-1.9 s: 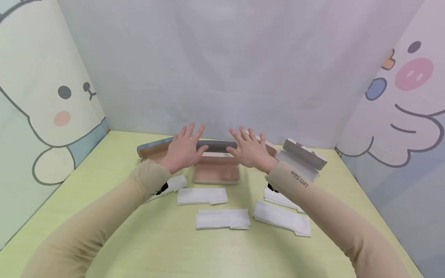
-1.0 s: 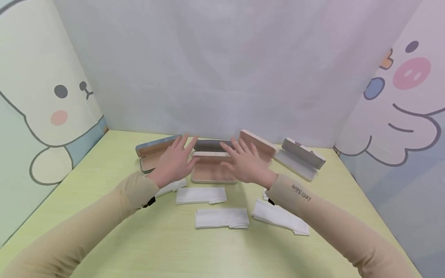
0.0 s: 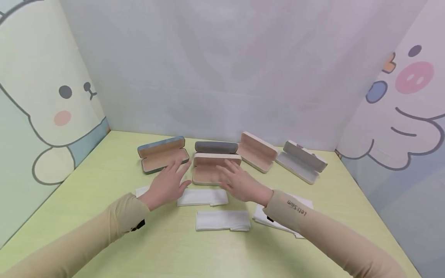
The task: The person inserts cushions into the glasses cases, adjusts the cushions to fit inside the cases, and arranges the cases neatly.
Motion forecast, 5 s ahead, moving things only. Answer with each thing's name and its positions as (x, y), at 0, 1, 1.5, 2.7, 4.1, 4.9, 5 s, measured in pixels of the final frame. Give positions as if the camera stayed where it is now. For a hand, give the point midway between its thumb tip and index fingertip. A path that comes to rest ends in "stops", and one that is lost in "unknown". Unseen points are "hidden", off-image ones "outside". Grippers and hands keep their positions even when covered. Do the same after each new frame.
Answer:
folded white cloth: (203, 197) (203, 197) (204, 197) (204, 198) (212, 180) (216, 171) (217, 171)
left hand: (188, 173) (184, 192) (185, 195) (181, 198) (191, 178) (195, 170) (196, 171)
right hand: (218, 177) (218, 192) (222, 197) (225, 197) (237, 179) (239, 170) (239, 170)

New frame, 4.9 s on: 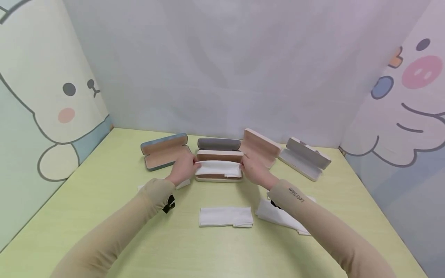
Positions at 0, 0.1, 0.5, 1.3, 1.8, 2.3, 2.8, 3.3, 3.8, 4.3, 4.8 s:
left hand: (197, 168) (198, 168) (199, 171) (199, 173) (197, 172) (194, 170) (197, 168) (199, 158) stops
right hand: (241, 167) (242, 168) (243, 169) (243, 171) (242, 171) (242, 172) (242, 172) (240, 160) stops

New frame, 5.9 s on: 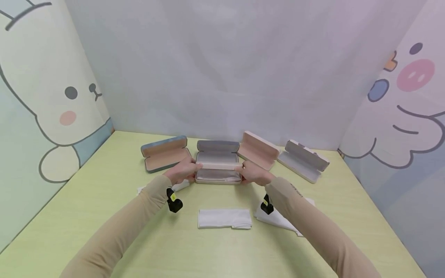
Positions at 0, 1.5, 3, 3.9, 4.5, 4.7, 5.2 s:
pale pink glasses case with lettering: (218, 172) (218, 173) (218, 174) (222, 183) (223, 189) stops
left hand: (198, 168) (198, 169) (197, 175) (200, 184) (200, 191) (199, 193) (199, 195)
right hand: (239, 172) (239, 177) (239, 183) (243, 193) (244, 199) stops

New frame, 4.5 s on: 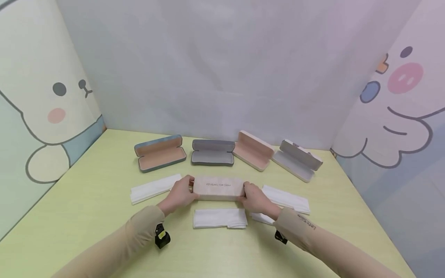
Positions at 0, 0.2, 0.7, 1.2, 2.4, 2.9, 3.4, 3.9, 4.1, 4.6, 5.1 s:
dark grey glasses case: (213, 152) (213, 152) (213, 152) (213, 152) (213, 152) (214, 153) (213, 152) (214, 153) (214, 154) (216, 157) (217, 161)
left hand: (196, 191) (195, 193) (195, 195) (196, 195) (196, 141) (195, 140) (194, 141) (194, 143) (194, 143) (195, 144) (199, 148)
right hand: (240, 199) (241, 200) (240, 201) (240, 202) (232, 148) (233, 145) (231, 145) (233, 145) (233, 145) (234, 148) (238, 152)

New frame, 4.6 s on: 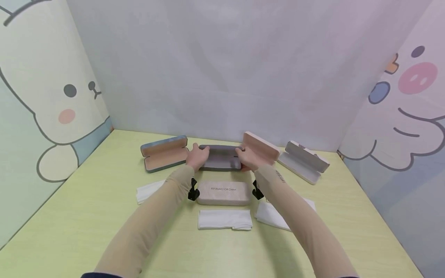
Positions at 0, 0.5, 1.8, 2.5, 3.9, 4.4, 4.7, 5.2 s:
dark grey glasses case: (220, 158) (221, 161) (221, 166) (225, 166) stops
folded white cloth: (151, 191) (151, 191) (151, 191) (151, 191) (151, 191) (162, 189) stops
left hand: (200, 145) (203, 149) (204, 152) (183, 146) (135, 174) (136, 191) stops
right hand: (239, 149) (243, 153) (244, 157) (240, 152) (181, 165) (180, 179) stops

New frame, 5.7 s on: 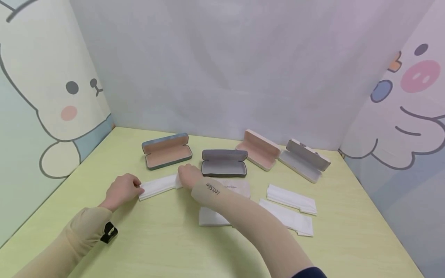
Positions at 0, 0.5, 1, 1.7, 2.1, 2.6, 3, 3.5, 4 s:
folded white cloth: (162, 186) (163, 185) (162, 185) (176, 174) (183, 167) (195, 161) (207, 155) (221, 156) (223, 164)
left hand: (137, 191) (138, 191) (140, 191) (150, 178) (158, 169) (171, 160) (184, 155) (199, 155) (201, 163)
right hand: (179, 177) (181, 175) (183, 176) (196, 165) (205, 161) (219, 155) (231, 151) (245, 155) (245, 163)

